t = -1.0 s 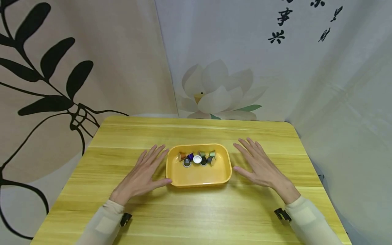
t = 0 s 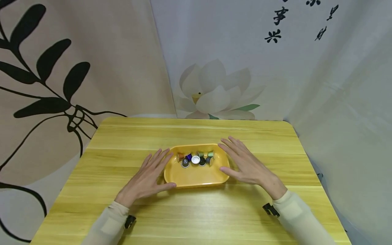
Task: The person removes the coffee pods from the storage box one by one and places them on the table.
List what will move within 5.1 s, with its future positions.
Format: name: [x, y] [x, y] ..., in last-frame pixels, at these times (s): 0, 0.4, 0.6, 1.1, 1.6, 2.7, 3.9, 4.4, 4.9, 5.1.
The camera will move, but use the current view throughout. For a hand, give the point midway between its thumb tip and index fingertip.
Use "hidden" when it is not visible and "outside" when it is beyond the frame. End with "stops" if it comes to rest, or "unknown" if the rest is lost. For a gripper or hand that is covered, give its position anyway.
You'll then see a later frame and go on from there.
right hand: [216, 155] [213, 158] [212, 159] [208, 159] [207, 159] [206, 162] [204, 169] [203, 171] [204, 169] [204, 165]

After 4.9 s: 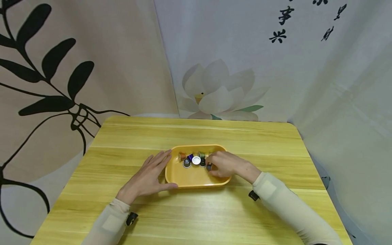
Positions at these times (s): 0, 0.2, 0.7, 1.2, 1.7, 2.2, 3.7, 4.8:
dark gray coffee pod: [209, 167] [211, 164] [218, 159] [226, 156] [234, 155] [242, 155] [243, 162] [243, 163]
right hand: [205, 169] [205, 166] [212, 161] [220, 158] [227, 157] [234, 157] [236, 163] [235, 158]

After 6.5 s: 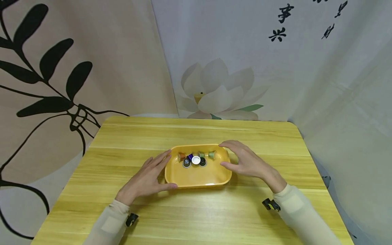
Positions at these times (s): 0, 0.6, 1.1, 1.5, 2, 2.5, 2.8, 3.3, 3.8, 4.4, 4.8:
light green coffee pod: [212, 155] [212, 155] [212, 155] [212, 155] [211, 160] [210, 162] [210, 163] [209, 163] [208, 163] [214, 158] [220, 157]
right hand: [216, 155] [208, 157] [207, 158] [206, 158] [205, 161] [205, 164] [205, 166] [202, 165] [201, 164] [206, 160] [213, 160]

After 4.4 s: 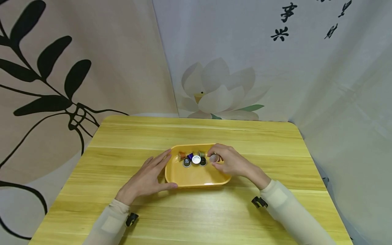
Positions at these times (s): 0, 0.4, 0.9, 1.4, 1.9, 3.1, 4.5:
light green coffee pod: [214, 159] [221, 158] [229, 158] [237, 159] [248, 159] [260, 157] [254, 161]
right hand: [206, 161] [213, 161] [222, 160] [230, 161] [239, 162] [253, 157] [248, 162]

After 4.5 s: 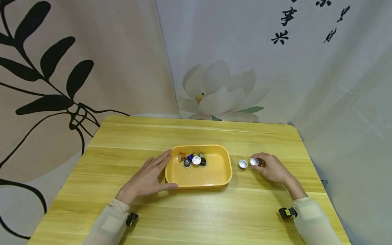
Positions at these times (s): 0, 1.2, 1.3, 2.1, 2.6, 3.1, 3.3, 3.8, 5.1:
right hand: [247, 163] [247, 162] [247, 162] [246, 161] [246, 159] [243, 155] [239, 155] [227, 155] [208, 155]

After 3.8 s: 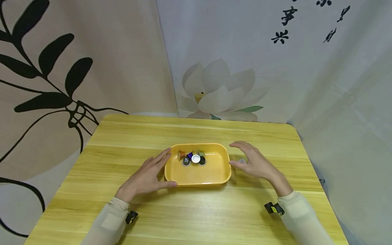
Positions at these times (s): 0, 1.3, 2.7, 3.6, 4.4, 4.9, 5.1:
coffee pod with white interior: [195, 159] [195, 159] [195, 159] [196, 159] [197, 157] [200, 155] [203, 154]
right hand: [226, 154] [208, 154] [192, 156] [190, 162] [191, 159] [194, 158] [196, 157]

